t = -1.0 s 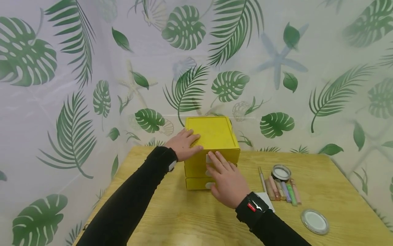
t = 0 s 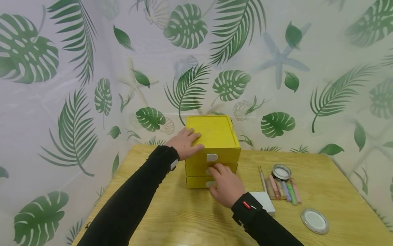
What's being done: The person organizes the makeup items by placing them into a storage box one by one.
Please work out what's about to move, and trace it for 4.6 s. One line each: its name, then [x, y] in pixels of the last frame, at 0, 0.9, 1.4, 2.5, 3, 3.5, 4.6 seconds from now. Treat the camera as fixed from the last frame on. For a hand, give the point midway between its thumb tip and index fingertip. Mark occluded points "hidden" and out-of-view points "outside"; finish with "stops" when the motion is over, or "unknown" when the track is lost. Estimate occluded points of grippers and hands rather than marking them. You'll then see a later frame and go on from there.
yellow drawer with white handle: [211, 169] [212, 175] [213, 182] [214, 186] stops
slim silver and gold makeup pencil: [263, 180] [263, 180] [263, 180] [263, 180] [263, 180] [263, 180] [252, 178]
right hand: [215, 173] [215, 180] [214, 193] [243, 182] [262, 172] [262, 173] [258, 177]

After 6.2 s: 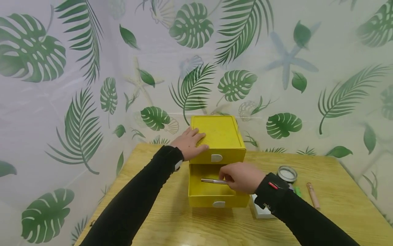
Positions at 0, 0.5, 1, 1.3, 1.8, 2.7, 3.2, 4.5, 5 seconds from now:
slim silver and gold makeup pencil: [216, 182] [214, 193] hidden hidden hidden hidden hidden hidden hidden
brownish-pink lip gloss tube: hidden hidden hidden hidden [277, 193] [271, 186] [270, 186] [251, 170] [226, 184]
right hand: [228, 177] [226, 185] [225, 183] [230, 178] [255, 169] [269, 177] [267, 177] [247, 165] [226, 179]

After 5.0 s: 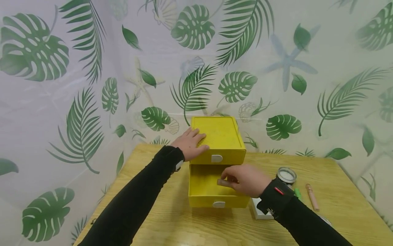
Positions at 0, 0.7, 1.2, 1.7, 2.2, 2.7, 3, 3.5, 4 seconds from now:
pink lip gloss tube: [281, 190] [281, 190] [281, 190] [281, 190] [281, 190] [272, 188] [268, 189] stops
right hand: [226, 179] [228, 183] [228, 179] [257, 169] [274, 178] [271, 183] stops

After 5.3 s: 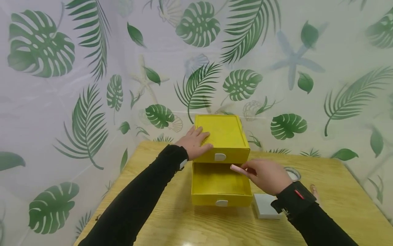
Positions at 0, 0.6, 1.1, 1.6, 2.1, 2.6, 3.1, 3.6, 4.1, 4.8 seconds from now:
pink lip gloss tube: [242, 171] [226, 181] [226, 187] [229, 192] stops
metallic lipstick with clear cap: hidden hidden hidden hidden hidden hidden hidden [283, 192] [278, 194] [255, 174]
right hand: [243, 170] [229, 177] [227, 181] [231, 177] [246, 169] [278, 174] [284, 183] [282, 185] [278, 187] [257, 171]

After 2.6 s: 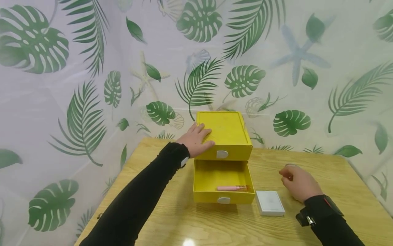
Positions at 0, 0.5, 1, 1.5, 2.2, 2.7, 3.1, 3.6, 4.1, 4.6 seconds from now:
metallic lipstick with clear cap: hidden hidden [285, 190] [280, 192] [256, 173] [238, 179] [233, 180] [233, 183] stops
right hand: [280, 171] [286, 180] [284, 182] [279, 184] [259, 169] [239, 173] [236, 173] [237, 176] [236, 173] [270, 159]

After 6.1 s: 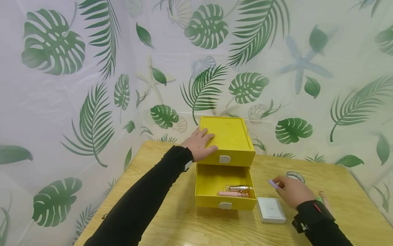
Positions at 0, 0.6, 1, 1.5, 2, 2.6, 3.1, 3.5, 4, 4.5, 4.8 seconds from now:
lavender makeup tube: [276, 186] [253, 176] [236, 177] [233, 182] [233, 184] stops
green makeup tube: [320, 201] [320, 201] [320, 201] [320, 201] [320, 201] [320, 201] [320, 201] [319, 202] [303, 201] [276, 178] [253, 172]
right hand: [273, 181] [252, 171] [237, 173] [235, 176] [234, 176] [265, 172] [311, 192] [311, 197] [305, 198] [284, 182] [261, 173]

